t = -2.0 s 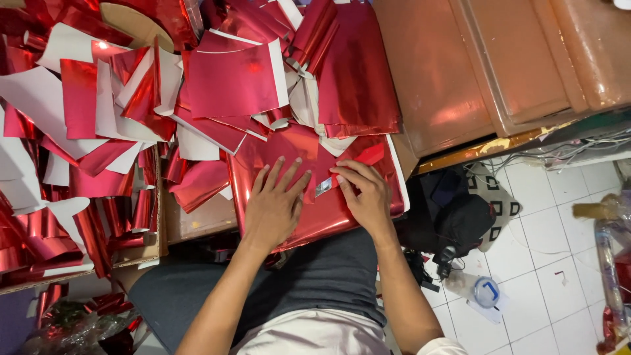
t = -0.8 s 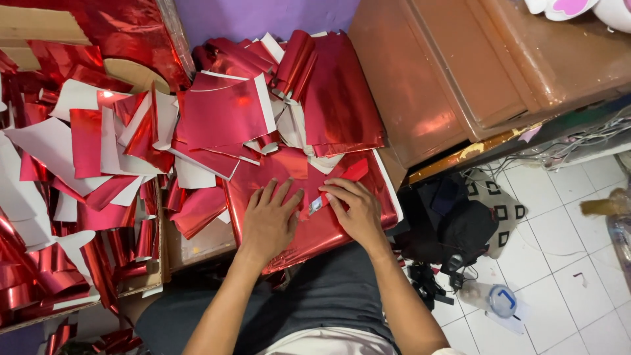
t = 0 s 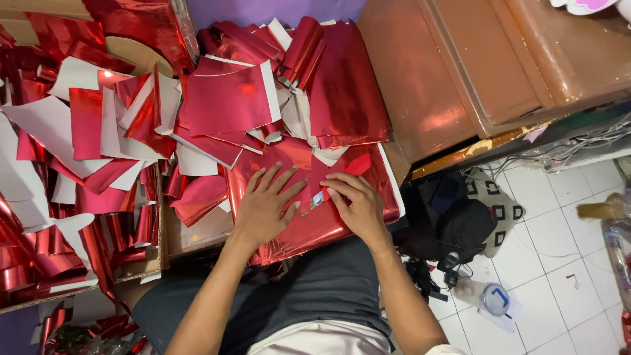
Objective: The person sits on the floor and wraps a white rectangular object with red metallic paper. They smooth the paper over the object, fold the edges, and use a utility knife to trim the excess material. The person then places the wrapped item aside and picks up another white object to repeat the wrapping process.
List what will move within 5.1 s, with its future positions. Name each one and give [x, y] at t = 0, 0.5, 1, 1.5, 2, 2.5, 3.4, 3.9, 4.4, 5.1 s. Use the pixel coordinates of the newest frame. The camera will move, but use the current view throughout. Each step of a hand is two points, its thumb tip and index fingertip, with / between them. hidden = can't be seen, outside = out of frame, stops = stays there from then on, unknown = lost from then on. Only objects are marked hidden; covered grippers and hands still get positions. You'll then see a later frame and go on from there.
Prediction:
red utility knife: [344, 176] [345, 176] [368, 162] [358, 158] stops
red metallic paper sheet: [286, 175] [287, 174] [287, 176] [285, 185] [277, 195] [288, 185] [228, 109] stops
red metallic paper sheet: [348, 84] [348, 84] [348, 84] [348, 84] [348, 84] [348, 84] [337, 101] [314, 194] [279, 173] [291, 182]
left hand: [298, 203]/[306, 183] [298, 203]/[306, 182] [298, 206]/[301, 182] [278, 200]/[258, 169] [260, 203]/[238, 177] [252, 187]/[256, 174] [265, 193]/[268, 181] [278, 208]/[267, 196] [245, 191]/[245, 176] [267, 185]/[266, 174]
right hand: [329, 189]/[321, 184] [331, 189]/[324, 185] [357, 167]/[357, 159] [309, 203]/[308, 185] [299, 221]/[295, 203] [309, 195]/[319, 168] [320, 152]/[309, 141] [343, 176]/[334, 179] [326, 194]/[305, 169] [319, 196]/[331, 179]

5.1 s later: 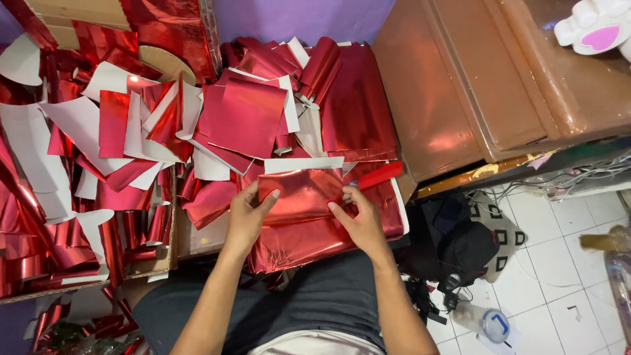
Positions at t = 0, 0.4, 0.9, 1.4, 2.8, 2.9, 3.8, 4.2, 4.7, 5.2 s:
red metallic paper sheet: [301, 192] [299, 195] [309, 222] [306, 208] [298, 211] stops
left hand: [279, 193]/[278, 183] [278, 198]/[278, 190] [285, 221]/[282, 194] [282, 210]/[282, 193] [270, 210]/[272, 186] stops
right hand: [328, 208]/[340, 191] [336, 195]/[356, 170] [315, 205]/[322, 169] [323, 207]/[319, 192] [305, 211]/[303, 184] [304, 212]/[301, 185] stops

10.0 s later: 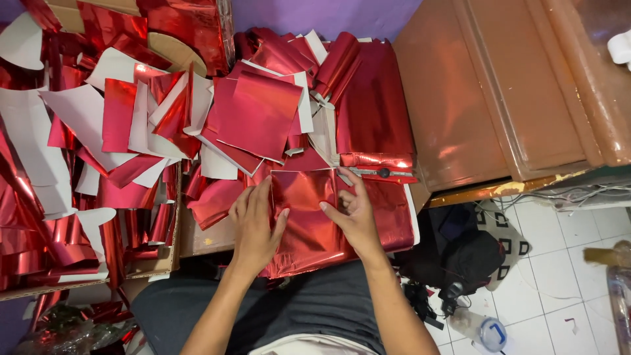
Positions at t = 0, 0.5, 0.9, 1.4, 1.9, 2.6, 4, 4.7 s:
left hand: [286, 210]/[272, 178] [280, 203]/[285, 207] [279, 206]/[278, 205] [298, 220]/[297, 202] [295, 221]/[294, 198] [297, 219]/[293, 195] [304, 220]/[303, 194] [307, 215]/[302, 187]
right hand: [323, 207]/[343, 169] [326, 214]/[341, 181] [327, 214]/[342, 183] [318, 212]/[329, 181] [316, 206]/[328, 175] [317, 205]/[311, 183] stops

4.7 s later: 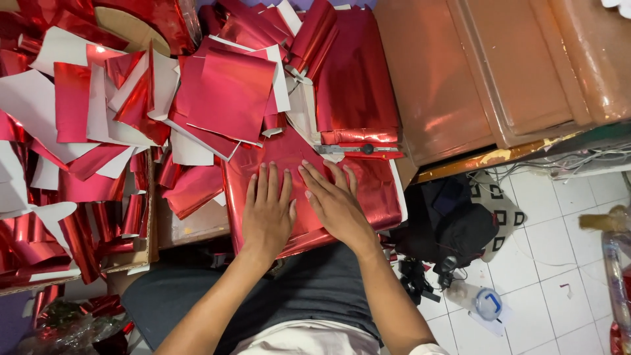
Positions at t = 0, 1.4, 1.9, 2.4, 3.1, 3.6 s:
left hand: [294, 200]/[287, 172] [298, 199]/[290, 167] [297, 196]/[293, 162] [297, 194]/[290, 159] [296, 194]/[289, 160] [299, 193]/[285, 156]
right hand: [308, 192]/[298, 167] [330, 230]/[315, 213] [330, 201]/[310, 174] [329, 191]/[302, 171] [354, 219]/[326, 208] [309, 176]/[296, 148]

